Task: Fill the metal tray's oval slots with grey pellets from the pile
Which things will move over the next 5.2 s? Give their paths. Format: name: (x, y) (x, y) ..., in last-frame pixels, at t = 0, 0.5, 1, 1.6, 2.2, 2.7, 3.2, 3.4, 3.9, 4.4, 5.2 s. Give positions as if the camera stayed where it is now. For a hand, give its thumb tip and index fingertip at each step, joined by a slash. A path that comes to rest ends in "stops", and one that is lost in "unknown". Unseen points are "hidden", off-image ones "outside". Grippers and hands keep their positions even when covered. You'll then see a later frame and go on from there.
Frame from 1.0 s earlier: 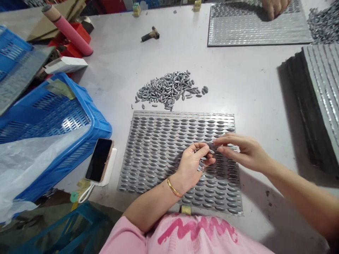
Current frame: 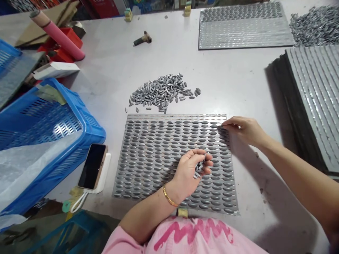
handful of grey pellets: (199, 167) (198, 168) (199, 166) (198, 162) (197, 166) (170, 171) (139, 176) (129, 169) (119, 158) (113, 160) (114, 160)
grey oval pellet: hidden hidden (203, 151) (222, 126) (221, 124) hidden hidden hidden hidden hidden hidden
grey oval pellet: hidden hidden hidden hidden hidden hidden (136, 163) (125, 159) (127, 126) (132, 123) hidden
left hand: (206, 158)/(204, 154) (207, 155)/(203, 152) (207, 155)/(204, 151) (202, 151)/(204, 147) (204, 153)/(204, 148) (176, 157)/(175, 159) (135, 164)/(139, 165) (126, 159)/(129, 159) (116, 151)/(120, 145) (113, 150)/(117, 147) (113, 149)/(117, 146)
right hand: (225, 126)/(223, 128) (225, 125)/(223, 128) (210, 157)/(202, 157) (227, 130)/(222, 131) (226, 124)/(221, 126) (200, 145)/(196, 141) (138, 167)/(139, 161) (124, 162)/(129, 157) (128, 126)/(130, 127) (132, 123)/(134, 125) (119, 146)/(121, 142)

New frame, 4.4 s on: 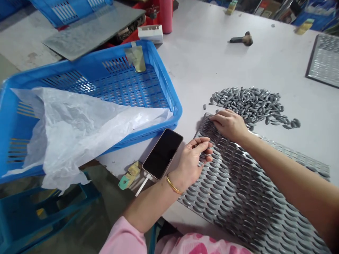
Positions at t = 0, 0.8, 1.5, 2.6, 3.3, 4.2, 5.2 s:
grey oval pellet: hidden (209, 139) (207, 141) (215, 115) (213, 118) hidden hidden
left hand: (211, 144)/(209, 141) (210, 143)/(208, 139) (210, 143)/(206, 142) (207, 145)/(207, 142) (206, 144)/(206, 142) (202, 141)/(203, 139) (219, 149)/(215, 147)
right hand: (214, 119)/(209, 121) (213, 141)/(209, 136) (210, 144)/(209, 140) (218, 117)/(214, 117) (217, 119)/(211, 119) (211, 145)/(202, 142) (221, 147)/(219, 145)

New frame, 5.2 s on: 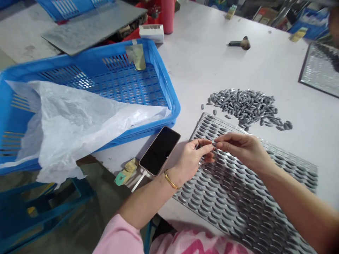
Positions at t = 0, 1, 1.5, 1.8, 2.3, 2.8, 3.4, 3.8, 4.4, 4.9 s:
grey oval pellet: (214, 144) (216, 122) hidden hidden hidden hidden hidden hidden hidden hidden
left hand: (215, 147)/(211, 145) (208, 148)/(208, 144) (203, 144)/(205, 140) stops
right hand: (216, 145)/(215, 144) (219, 123)/(217, 124) (217, 117)/(214, 116) (214, 116)/(210, 116) (217, 117)/(214, 116) (219, 124)/(216, 123) (219, 124)/(218, 122) (221, 122)/(219, 121) (221, 122)/(220, 120) (214, 117)/(210, 117)

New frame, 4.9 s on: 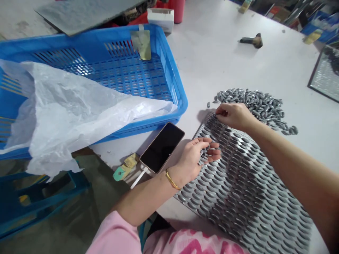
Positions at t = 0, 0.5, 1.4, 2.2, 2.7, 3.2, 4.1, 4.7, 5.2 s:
grey oval pellet: hidden hidden hidden hidden hidden (220, 145) (225, 119) (225, 120) hidden
left hand: (208, 144)/(211, 141) (208, 143)/(209, 141) (209, 144)/(211, 141) (210, 143)/(211, 140) (208, 139)/(210, 139) (218, 145)/(218, 148) (217, 145)/(211, 144) (213, 145)/(217, 141) (219, 144)/(215, 145)
right hand: (220, 117)/(216, 116) (219, 116)/(216, 114) (225, 123)/(223, 123) (224, 122)/(221, 123) (217, 149)/(208, 144) (224, 147)/(222, 147) (228, 120)/(223, 121) (228, 120)/(224, 122) (221, 148)/(220, 144)

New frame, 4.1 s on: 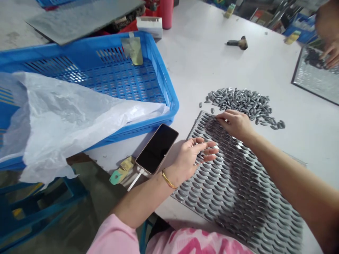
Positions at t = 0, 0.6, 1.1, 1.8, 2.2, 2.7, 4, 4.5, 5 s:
grey oval pellet: hidden hidden (210, 143) (223, 125) (220, 124) (221, 125) hidden hidden hidden
left hand: (208, 143)/(203, 142) (205, 144)/(208, 140) (210, 142)/(207, 143) (201, 145)/(202, 141) (205, 142)/(210, 140) (213, 144)/(211, 147) (208, 145)/(206, 141) (210, 152)/(208, 145) (213, 147)/(211, 144)
right hand: (219, 119)/(215, 120) (219, 119)/(216, 120) (213, 145)/(212, 142) (228, 125)/(223, 126) (224, 126)/(221, 126) (225, 127)/(221, 128) (229, 122)/(225, 123) (228, 124)/(222, 125) (228, 123)/(222, 125)

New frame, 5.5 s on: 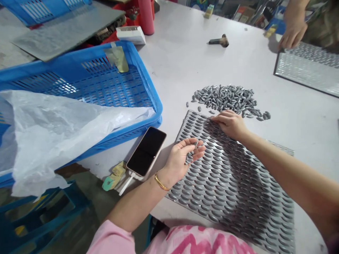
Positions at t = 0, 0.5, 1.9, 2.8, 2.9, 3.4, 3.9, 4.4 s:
handful of grey pellets: (191, 155) (199, 156) (206, 154) (211, 158) (211, 158) (214, 161) (208, 154) (213, 157)
grey oval pellet: hidden hidden hidden hidden (217, 146) (219, 144) (221, 123) (220, 122)
left hand: (196, 147)/(196, 142) (208, 145)/(208, 141) (206, 147)/(206, 139) (217, 143)/(216, 143) (217, 142)/(214, 145) (223, 149)/(219, 148) (207, 144)/(209, 141) (216, 145)/(217, 146)
right hand: (218, 120)/(210, 122) (220, 120)/(214, 118) (223, 126)/(218, 125) (223, 126)/(218, 126) (226, 132)/(222, 132) (226, 150)/(216, 146) (225, 122)/(220, 123) (224, 125)/(218, 125)

